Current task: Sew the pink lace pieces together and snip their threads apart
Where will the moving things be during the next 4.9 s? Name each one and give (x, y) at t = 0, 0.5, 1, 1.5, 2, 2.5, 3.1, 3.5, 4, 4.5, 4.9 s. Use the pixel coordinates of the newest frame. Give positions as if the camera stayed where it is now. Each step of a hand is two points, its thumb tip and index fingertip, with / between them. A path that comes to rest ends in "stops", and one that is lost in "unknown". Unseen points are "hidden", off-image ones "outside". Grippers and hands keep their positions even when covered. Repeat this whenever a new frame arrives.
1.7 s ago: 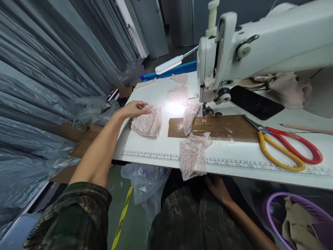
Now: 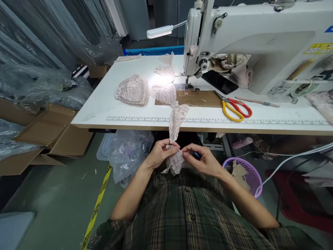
blue-handled thread snips: (195, 154) (172, 147) (170, 146) (185, 151) (185, 145) (184, 163) (173, 150) (177, 151) (186, 139) (180, 169) (173, 142)
pink lace piece: (175, 160) (166, 158) (163, 156) (165, 157) (159, 151) hidden hidden hidden hidden hidden hidden
pink lace piece: (177, 119) (177, 119) (177, 119) (177, 119) (184, 138) (171, 167) (167, 158) (166, 158) (169, 156) hidden hidden
pink lace piece: (166, 94) (166, 94) (166, 94) (166, 94) (166, 94) (166, 94) (166, 94) (166, 94) (166, 94) (158, 150) (162, 153)
left hand: (181, 151)/(178, 151) (170, 149)/(171, 149) (168, 147)/(168, 151) (171, 146)/(168, 139) (184, 165)/(179, 168) (172, 157)/(173, 158) (170, 152)/(170, 154) (169, 151)/(170, 152) (171, 153)/(169, 141) (139, 142)/(166, 137) (168, 143)/(168, 142)
right hand: (184, 154)/(181, 155) (170, 144)/(176, 154) (168, 145)/(174, 153) (177, 152)/(183, 153) (178, 146)/(181, 146) (175, 168)/(174, 168) (172, 146)/(174, 156) (169, 156)/(175, 157) (173, 141)/(174, 137) (171, 175)/(172, 178) (174, 140)/(172, 148)

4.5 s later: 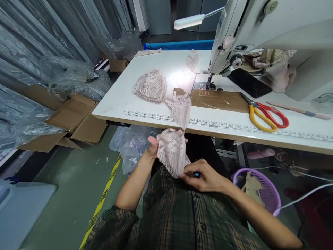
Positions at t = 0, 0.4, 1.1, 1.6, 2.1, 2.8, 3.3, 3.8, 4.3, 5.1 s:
blue-handled thread snips: (194, 174) (188, 145) (182, 143) (191, 155) (205, 141) (196, 164) (186, 145) (186, 148) (203, 153) (199, 161)
pink lace piece: (172, 151) (176, 154) (177, 154) (175, 157) (184, 164) hidden hidden hidden hidden hidden
pink lace piece: (179, 109) (179, 109) (179, 109) (179, 109) (184, 125) (181, 164) (179, 157) (179, 158) (182, 161) hidden
pink lace piece: (184, 82) (184, 82) (184, 82) (184, 82) (184, 82) (184, 82) (184, 82) (184, 82) (184, 82) (180, 158)
left hand: (154, 141)/(181, 138) (183, 144)/(182, 144) (182, 144)/(180, 146) (183, 146)/(181, 140) (192, 151)/(186, 159) (185, 154)/(185, 153) (183, 148)/(182, 151) (182, 148)/(180, 152) (188, 146)/(184, 146) (186, 164)/(183, 155)
right hand: (184, 179)/(183, 183) (190, 143)/(186, 150) (182, 141)/(186, 150) (182, 159)/(188, 157) (193, 140)/(192, 142) (185, 167)/(187, 169) (186, 142)/(187, 153) (184, 146)/(185, 154) (191, 154)/(197, 155) (187, 162)/(186, 166)

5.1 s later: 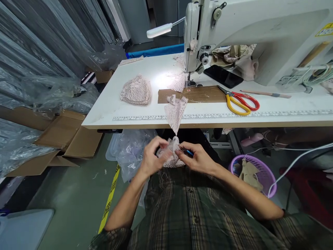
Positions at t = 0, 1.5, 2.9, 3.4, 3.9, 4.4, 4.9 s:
blue-handled thread snips: (187, 152) (179, 144) (200, 146) (202, 142) (209, 145) (185, 146) (210, 141)
pink lace piece: (171, 152) (167, 154) (162, 151) (154, 149) (146, 150) (157, 150) (149, 151)
left hand: (175, 156)/(173, 149) (171, 146)/(171, 147) (155, 137)/(151, 141) (146, 135)/(143, 140) (147, 135)/(145, 139) (156, 136)/(154, 137) (152, 137)/(151, 138)
right hand: (176, 154)/(177, 158) (174, 149)/(176, 153) (194, 139)/(193, 142) (192, 144)/(193, 147) (200, 146)/(201, 148) (173, 150)/(174, 154) (205, 141)/(204, 140)

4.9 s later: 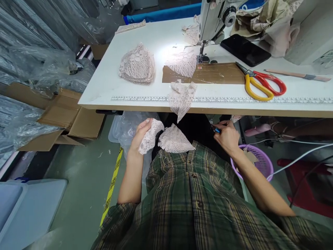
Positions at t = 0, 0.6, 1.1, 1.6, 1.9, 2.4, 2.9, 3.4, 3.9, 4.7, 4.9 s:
blue-handled thread snips: (215, 129) (190, 135) (198, 141) (206, 133) (207, 126) (194, 143) (185, 126) (182, 136) (185, 139) (192, 126) (192, 165)
pink lace piece: (150, 135) (166, 137) (173, 141) (177, 140) (179, 143) hidden hidden hidden hidden hidden hidden
pink lace piece: (182, 98) (182, 98) (182, 98) (182, 98) (180, 100) (177, 140) (173, 145) (171, 145) (171, 145) (175, 144) hidden
pink lace piece: (183, 62) (183, 62) (183, 62) (183, 62) (183, 62) (183, 62) (183, 62) (183, 62) (183, 62) (171, 104) (172, 144)
left hand: (154, 121)/(153, 122) (166, 122)/(164, 125) (170, 127)/(168, 130) (177, 131)/(174, 123) (185, 126)/(180, 132) (181, 137)/(183, 127) (178, 141)/(177, 141) (177, 140)/(176, 140) (177, 137)/(177, 140) (163, 128)/(177, 122) (154, 122)/(179, 119)
right hand: (210, 128)/(209, 127) (178, 142)/(179, 143) (188, 146)/(190, 150) (195, 134)/(193, 136) (193, 125)/(193, 131) (183, 144)/(182, 148) (188, 124)/(185, 136) (181, 134)/(181, 143) (176, 145)/(181, 145) (177, 128)/(181, 135) (182, 169)/(184, 174)

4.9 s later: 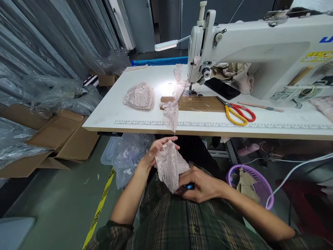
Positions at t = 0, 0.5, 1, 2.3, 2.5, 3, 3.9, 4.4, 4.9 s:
blue-handled thread snips: (189, 186) (176, 141) (173, 150) (192, 138) (190, 144) (191, 158) (175, 151) (188, 159) (190, 151)
pink lace piece: (171, 114) (171, 114) (171, 114) (175, 136) (180, 149) (175, 166) (169, 164) (172, 164) (165, 158)
pink lace piece: (180, 89) (180, 89) (180, 89) (180, 89) (180, 89) (180, 89) (180, 89) (180, 89) (182, 146)
left hand: (155, 144)/(175, 141) (173, 153)/(172, 152) (172, 153)/(173, 154) (182, 159)/(179, 164) (191, 173)/(184, 162) (180, 159)/(177, 157) (175, 155)/(173, 158) (177, 152)/(173, 147) (187, 175)/(183, 184)
right hand: (180, 191)/(182, 197) (177, 139)/(176, 149) (174, 148)/(175, 157) (179, 143)/(183, 141) (181, 146)/(182, 146) (181, 159)/(182, 159) (174, 151)/(178, 160) (180, 161)/(185, 160) (179, 154)/(184, 153)

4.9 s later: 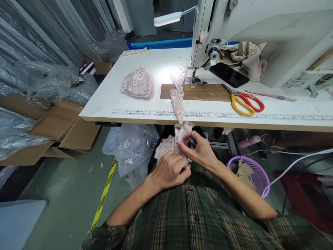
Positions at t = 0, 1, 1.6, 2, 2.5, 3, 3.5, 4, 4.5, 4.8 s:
blue-handled thread snips: (191, 141) (193, 147) (177, 135) (177, 137) (183, 135) (180, 137) (177, 130) (175, 136) (181, 143) (188, 150)
pink lace piece: (183, 135) (177, 152) (171, 151) (170, 152) (172, 154) (168, 156) (164, 151) (168, 150) (168, 150) (173, 154)
left hand: (187, 165)/(183, 173) (181, 142)/(183, 139) (175, 139)/(174, 140) (174, 140)/(174, 142) (177, 145)/(172, 145) (176, 145)/(172, 145) (168, 136)/(167, 139) (171, 135)/(169, 138) (173, 137)/(171, 141) (177, 141)/(173, 135)
right hand: (180, 144)/(185, 143) (182, 150)/(184, 154) (176, 134)/(181, 143) (177, 134)/(177, 144) (173, 138)/(176, 142) (168, 141)/(172, 144) (166, 132)/(170, 137) (177, 133)/(176, 145) (173, 149)/(178, 150) (180, 153)/(186, 152)

